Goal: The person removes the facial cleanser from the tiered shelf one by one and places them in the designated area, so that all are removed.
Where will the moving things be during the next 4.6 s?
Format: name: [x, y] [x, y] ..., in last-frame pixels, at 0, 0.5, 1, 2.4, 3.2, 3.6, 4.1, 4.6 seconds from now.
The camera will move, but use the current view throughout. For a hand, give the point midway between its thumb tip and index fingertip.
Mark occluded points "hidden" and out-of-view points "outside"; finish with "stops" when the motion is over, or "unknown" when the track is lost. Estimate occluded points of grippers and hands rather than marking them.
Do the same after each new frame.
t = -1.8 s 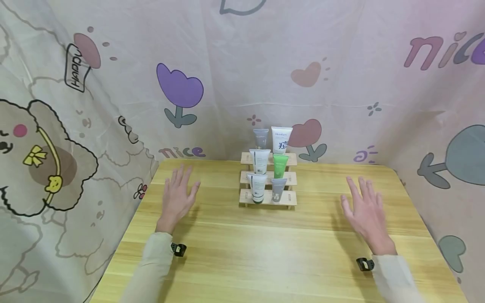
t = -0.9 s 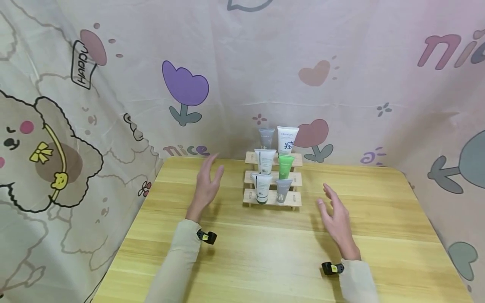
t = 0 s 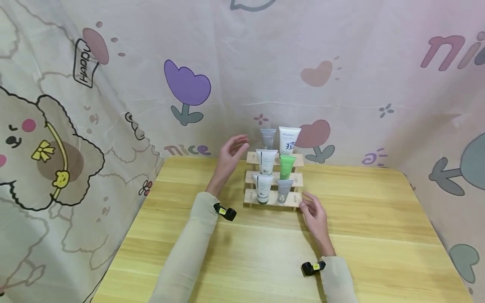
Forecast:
gray cleanser tube with white cap: [268, 143] [268, 143] [268, 143] [251, 145] [237, 158] [235, 164] [233, 170] [233, 175]
left hand: [242, 140] [256, 136] [263, 138] [245, 142] [230, 154] [226, 159] [224, 165] [224, 171]

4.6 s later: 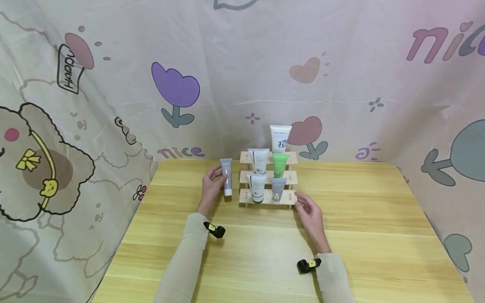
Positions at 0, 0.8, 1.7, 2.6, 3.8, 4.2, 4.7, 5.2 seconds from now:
gray cleanser tube with white cap: [227, 176] [228, 184] stops
left hand: [218, 171] [222, 176] [220, 178] [226, 159] [253, 138] [262, 134] [270, 128] [273, 131]

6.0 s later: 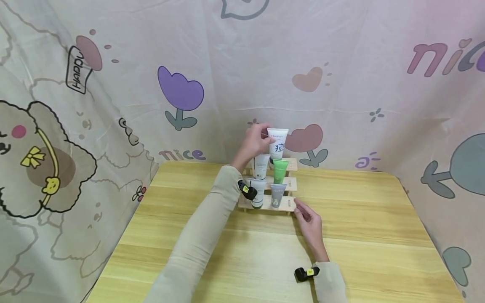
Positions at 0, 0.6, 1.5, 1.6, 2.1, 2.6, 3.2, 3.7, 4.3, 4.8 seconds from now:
white cleanser tube with blue band: [277, 146] [256, 134] [225, 159] [224, 162] [223, 170] [218, 178] [214, 180] [213, 185] stops
left hand: [271, 135] [247, 121] [214, 139] [213, 144] [214, 162] [208, 169] [204, 173] [204, 178] [202, 179] [200, 180]

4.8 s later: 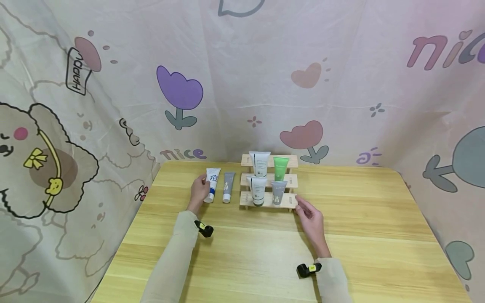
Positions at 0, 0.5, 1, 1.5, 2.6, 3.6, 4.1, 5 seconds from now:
white cleanser tube with dark green cap: [259, 167] [259, 167] [259, 167] [259, 167] [260, 167] [254, 168] [245, 166] [229, 170]
left hand: [201, 179] [202, 176] [215, 171] [229, 168] [253, 167] [249, 168] [239, 166] [219, 166]

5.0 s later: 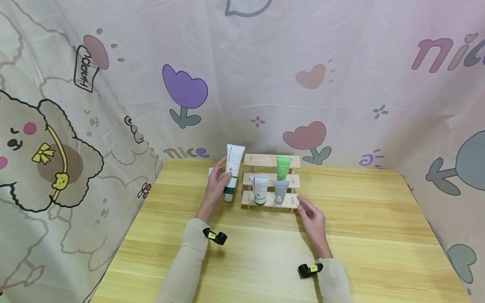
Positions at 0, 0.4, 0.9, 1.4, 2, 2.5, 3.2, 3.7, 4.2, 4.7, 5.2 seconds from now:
white cleanser tube with dark green cap: [232, 169] [226, 171] [220, 172] [212, 173] [202, 176] [197, 179] [195, 184] stops
left hand: [223, 165] [216, 167] [210, 170] [201, 169] [191, 173] [185, 176] [184, 179] [185, 179] [184, 180] [184, 181] [187, 178]

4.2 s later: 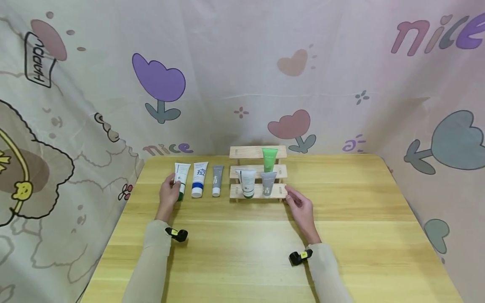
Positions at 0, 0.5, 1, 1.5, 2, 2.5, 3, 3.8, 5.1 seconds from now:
light green cleanser tube: [269, 162] [269, 162] [269, 162] [269, 162] [269, 162] [269, 162] [269, 162] [267, 157] [205, 174]
left hand: [168, 178] [168, 179] [170, 176] [197, 164] [231, 154] [258, 146] [263, 152] [257, 144] [194, 167]

